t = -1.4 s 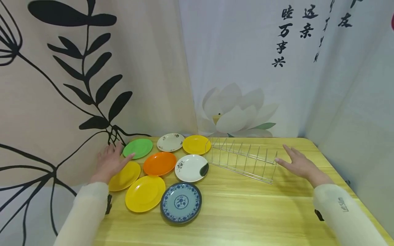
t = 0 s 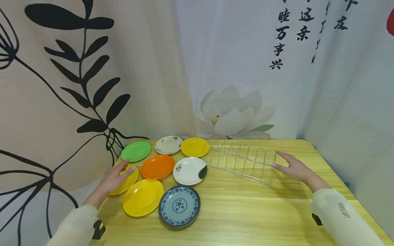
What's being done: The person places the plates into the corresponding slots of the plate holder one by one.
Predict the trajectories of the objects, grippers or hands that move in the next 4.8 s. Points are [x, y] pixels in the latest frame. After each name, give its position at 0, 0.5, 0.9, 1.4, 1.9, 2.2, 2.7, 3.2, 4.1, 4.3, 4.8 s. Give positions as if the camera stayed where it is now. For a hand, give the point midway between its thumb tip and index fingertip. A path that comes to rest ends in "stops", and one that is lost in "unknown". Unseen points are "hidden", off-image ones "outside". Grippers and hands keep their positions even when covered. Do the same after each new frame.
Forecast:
yellow plate: [143, 197] [143, 197] [143, 197] [143, 197] [143, 197] [143, 197] [143, 196] [143, 196] [137, 179] [143, 169] [167, 151]
left hand: [128, 163] [131, 172] [130, 180] [120, 190] [120, 196] [122, 196] [122, 194] [124, 194] [117, 175] [124, 166] [147, 148]

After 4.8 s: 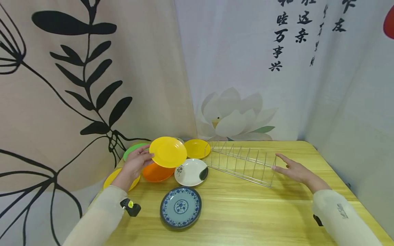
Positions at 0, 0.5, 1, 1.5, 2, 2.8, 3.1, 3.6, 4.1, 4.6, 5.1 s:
yellow plate: [168, 152] [189, 143] [213, 142] [234, 140] [249, 144] [261, 149] [263, 149] [269, 164] stops
left hand: [148, 149] [171, 141] [195, 139] [217, 136] [233, 140] [247, 142] [253, 141] [255, 148] [252, 148] [235, 143] [209, 146]

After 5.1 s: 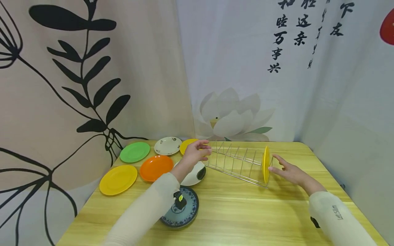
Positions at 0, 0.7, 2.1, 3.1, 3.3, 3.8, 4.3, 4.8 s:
blue patterned plate: [182, 208] [182, 208] [182, 208] [178, 204] [177, 203] [178, 198] [184, 182] [192, 163]
left hand: [207, 146] [167, 160] [160, 195] [162, 195] [160, 193] [163, 184] [167, 170] [174, 154]

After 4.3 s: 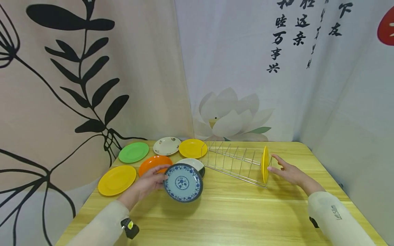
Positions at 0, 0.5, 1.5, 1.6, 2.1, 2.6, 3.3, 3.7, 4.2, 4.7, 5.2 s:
blue patterned plate: [183, 182] [191, 164] [220, 140] [223, 140] [236, 138] [246, 143] [252, 147] [254, 149] [257, 162] stops
left hand: [166, 170] [174, 154] [203, 133] [206, 132] [220, 129] [231, 132] [241, 135] [247, 136] [248, 145] [235, 144] [208, 141]

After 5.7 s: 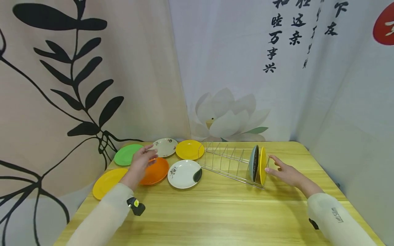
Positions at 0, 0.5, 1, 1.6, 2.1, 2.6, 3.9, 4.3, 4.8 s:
yellow plate: [110, 182] [110, 182] [110, 182] [110, 182] [115, 184] [117, 181] [117, 179] [114, 175] [123, 161]
left hand: [151, 147] [115, 158] [93, 177] [88, 190] [90, 191] [97, 191] [97, 182] [93, 175] [102, 159]

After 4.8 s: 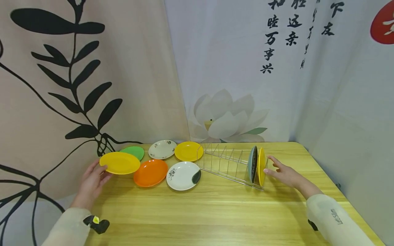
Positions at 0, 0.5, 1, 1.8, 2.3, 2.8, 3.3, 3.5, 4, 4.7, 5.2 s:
yellow plate: [120, 163] [135, 153] [153, 147] [187, 143] [203, 140] [220, 139] [232, 142] [235, 145] [240, 151] [244, 162] [244, 162]
left hand: [100, 161] [118, 151] [137, 145] [170, 138] [187, 135] [206, 133] [219, 134] [224, 136] [230, 141] [231, 146] [226, 145]

